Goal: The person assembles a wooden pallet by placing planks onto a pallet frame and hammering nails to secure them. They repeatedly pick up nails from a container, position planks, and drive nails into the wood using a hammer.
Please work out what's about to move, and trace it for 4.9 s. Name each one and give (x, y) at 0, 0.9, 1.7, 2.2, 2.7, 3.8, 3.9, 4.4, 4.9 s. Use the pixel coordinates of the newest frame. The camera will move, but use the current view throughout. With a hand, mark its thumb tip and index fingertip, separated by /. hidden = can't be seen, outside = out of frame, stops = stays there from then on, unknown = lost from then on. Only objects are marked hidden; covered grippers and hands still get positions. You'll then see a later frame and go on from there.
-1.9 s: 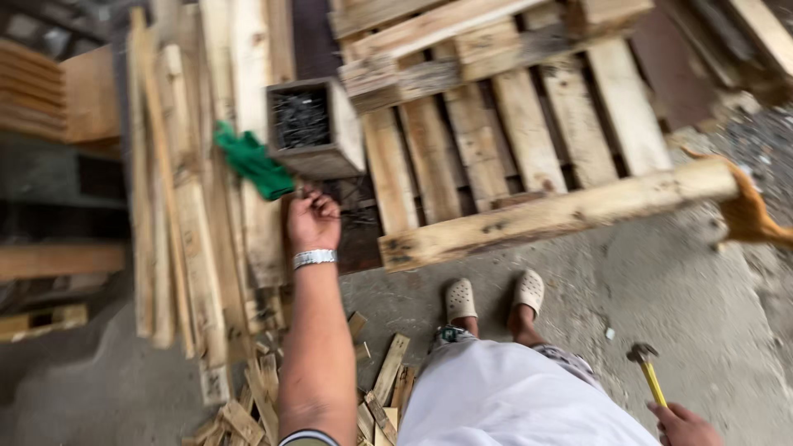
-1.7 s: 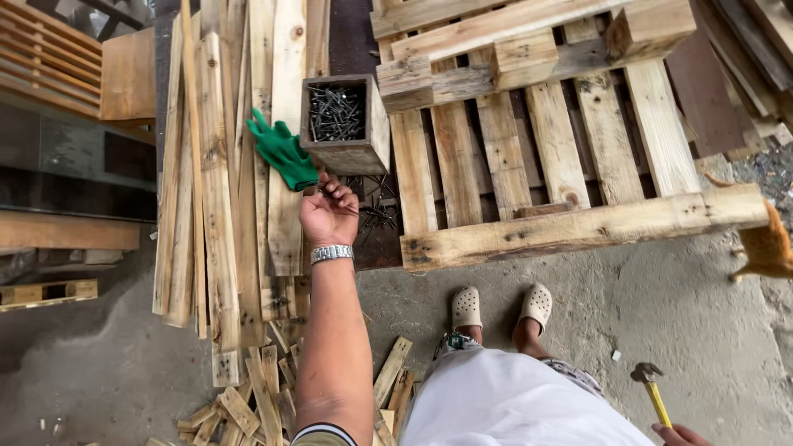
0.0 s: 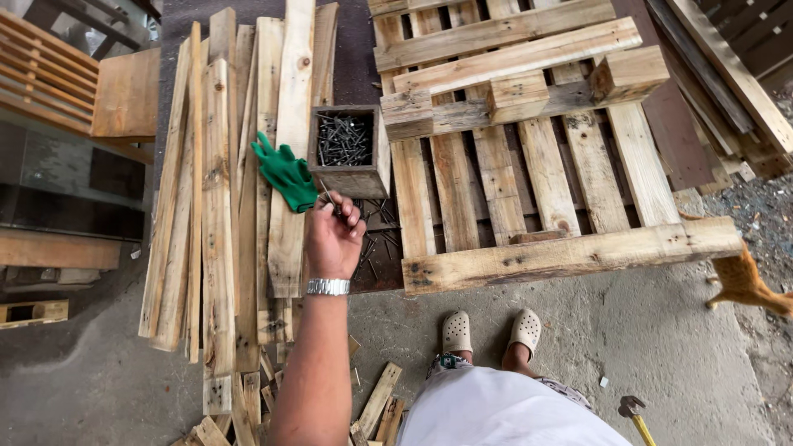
claw hammer with yellow and black handle: (641, 425) (611, 354) (669, 337) (684, 330) (716, 302) (768, 304) (766, 301) (738, 303) (733, 304)
small handful of nails: (337, 207) (549, 358) (565, 355) (575, 353) (663, 306) hidden hidden hidden hidden
single steel nail: hidden hidden hidden hidden (690, 315) (705, 235) (707, 238) (707, 247) (706, 246)
left hand: (331, 205)/(336, 208) (555, 352)/(542, 357) unknown
right hand: (628, 423)/(631, 424) (624, 389)/(618, 365) (672, 363)/(677, 368) (685, 351)/(693, 363) (703, 323)/(698, 334) (773, 365)/(766, 341) (773, 361)/(771, 337) (748, 351)/(745, 348) (738, 353)/(734, 349)

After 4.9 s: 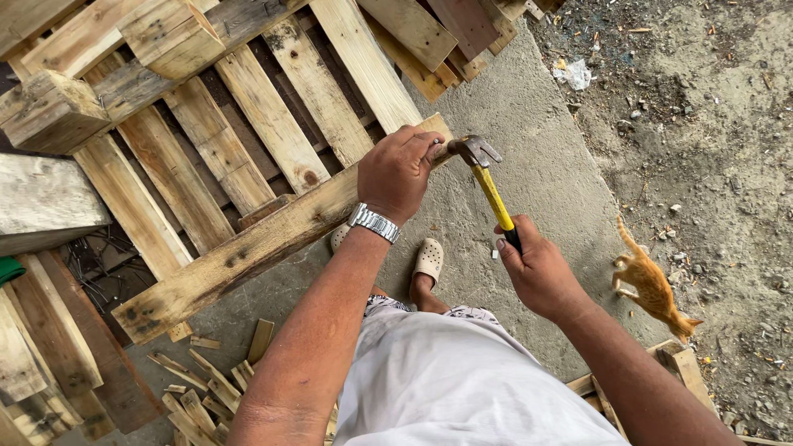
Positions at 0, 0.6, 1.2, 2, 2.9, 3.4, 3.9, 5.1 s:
claw hammer with yellow and black handle: (491, 191) (491, 192) (499, 188) (494, 188) (550, 211) (512, 199) (502, 185) (545, 168)
left hand: (441, 144)/(438, 138) (443, 141)/(438, 135) (445, 147)/(443, 140) (442, 148)/(445, 144) (438, 176)/(405, 122) (434, 177)/(401, 128) (432, 177)/(402, 126) (441, 176)/(409, 124)
right hand: (500, 242)/(503, 235) (498, 243)/(499, 238) (513, 243)/(513, 238) (518, 243)/(523, 242) (547, 263)/(546, 270) (519, 243)/(505, 248) (514, 227)/(498, 234) (548, 221)/(554, 223)

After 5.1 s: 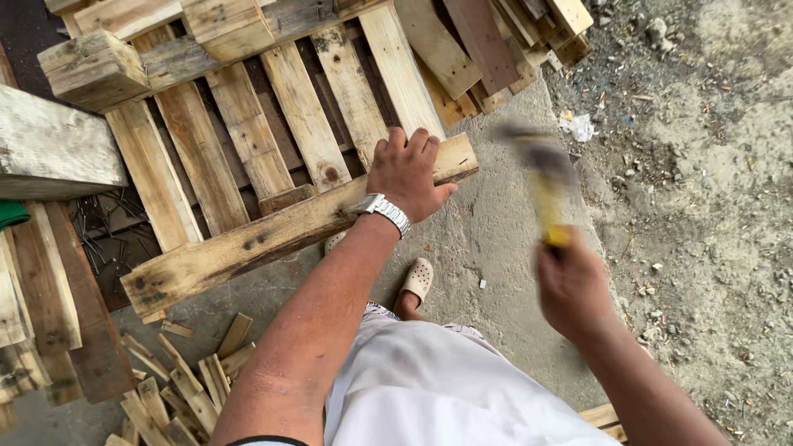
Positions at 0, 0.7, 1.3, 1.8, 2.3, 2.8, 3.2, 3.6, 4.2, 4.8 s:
claw hammer with yellow and black handle: (550, 198) (732, 262) (540, 186) (739, 263) (516, 199) (683, 203) (530, 200) (503, 190) (484, 282) (217, 236)
left hand: (451, 192)/(430, 139) (452, 193)/(429, 141) (454, 191)/(433, 141) (453, 193)/(429, 141) (456, 189)/(433, 139) (452, 190)/(430, 144) (453, 192)/(431, 144) (457, 191)/(432, 142) (178, 299)/(121, 253) (192, 286)/(153, 237)
right hand: (547, 246)/(551, 250) (573, 253)/(576, 253) (546, 236)/(550, 245) (576, 237)/(568, 245) (542, 242)/(552, 254) (546, 220)/(552, 232) (527, 227)/(536, 234) (521, 232)/(535, 234) (485, 316)/(487, 321) (241, 286)/(241, 238)

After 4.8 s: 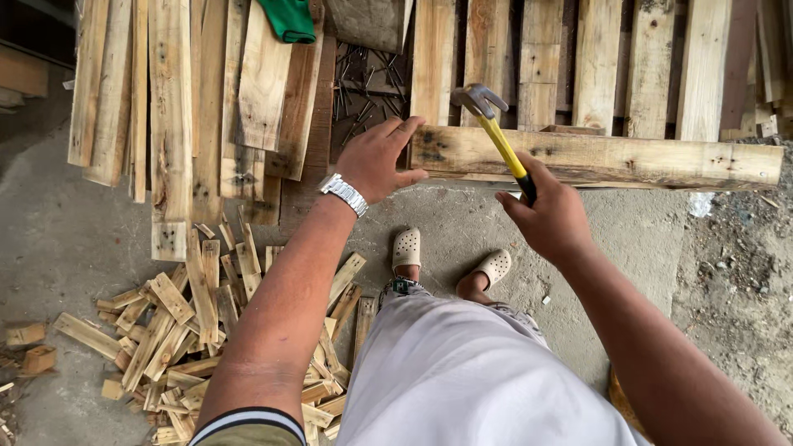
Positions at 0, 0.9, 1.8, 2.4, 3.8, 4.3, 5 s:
claw hammer with yellow and black handle: (501, 141) (475, 142) (473, 141) (505, 146) (504, 198) (513, 192) (495, 206)
left hand: (426, 178)/(419, 115) (414, 175)/(401, 127) (382, 185)/(383, 179) (413, 158)/(414, 160) (448, 155)/(450, 150) (448, 158)/(453, 152) (445, 162)/(452, 153)
right hand: (499, 198)/(517, 154) (486, 181)/(502, 138) (489, 181)/(501, 138) (503, 190)/(517, 158) (511, 237)/(511, 239) (523, 241)/(523, 242) (518, 246)/(522, 245)

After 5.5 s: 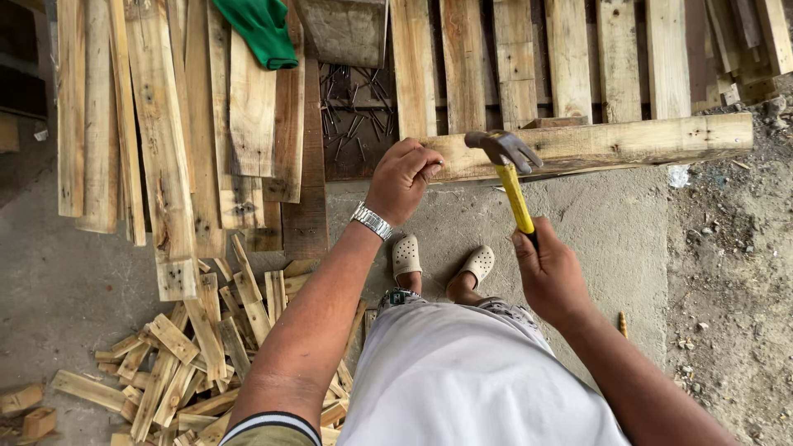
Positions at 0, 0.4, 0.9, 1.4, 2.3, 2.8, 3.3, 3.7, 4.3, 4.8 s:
claw hammer with yellow and black handle: (513, 191) (504, 191) (565, 191) (693, 234) (486, 204) (566, 197) (574, 235) (477, 214) (608, 233) (498, 188)
left hand: (439, 166)/(441, 160) (428, 190)/(417, 129) (427, 190)/(418, 137) (429, 188)/(419, 135) stops
right hand: (515, 236)/(521, 243) (515, 233)/(524, 240) (543, 239)/(544, 240) (558, 238)/(551, 237) (514, 244)/(511, 248) (543, 245)/(538, 247) (524, 247)/(525, 246) (507, 243)/(510, 246) (523, 225)/(525, 236) (506, 218)/(514, 222)

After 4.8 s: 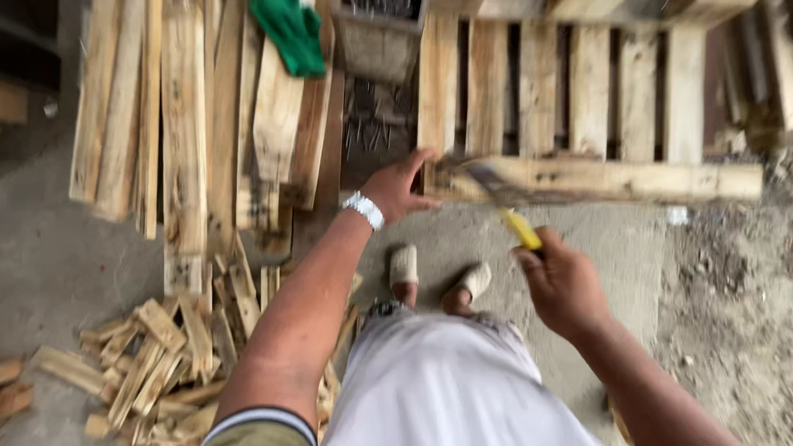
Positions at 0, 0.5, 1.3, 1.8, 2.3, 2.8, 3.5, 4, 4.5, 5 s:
claw hammer with yellow and black handle: (511, 217) (511, 253) (502, 287) (506, 234) (484, 204) (484, 203) (494, 198) (500, 200) (504, 199) (507, 190)
small handful of nails: hidden hidden (399, 197) (397, 181) (402, 233) (431, 247) (423, 163) (433, 159) (437, 159) (439, 166)
left hand: (439, 207)/(435, 151) (380, 215)/(378, 198) (398, 185)/(395, 181) (401, 173)/(399, 165) (404, 215)/(417, 210) (432, 235)/(439, 229) (429, 161)/(434, 161) (440, 153)/(440, 149) (442, 156)/(443, 151) (444, 160)/(446, 154)
right hand: (517, 247)/(523, 251) (517, 291)/(522, 297) (513, 319)/(522, 326) (516, 280)/(523, 269) (494, 253)/(503, 228) (494, 252)/(500, 229) (501, 253)/(496, 233) (511, 259)/(512, 234) (518, 255)/(523, 228) (526, 251)/(529, 237)

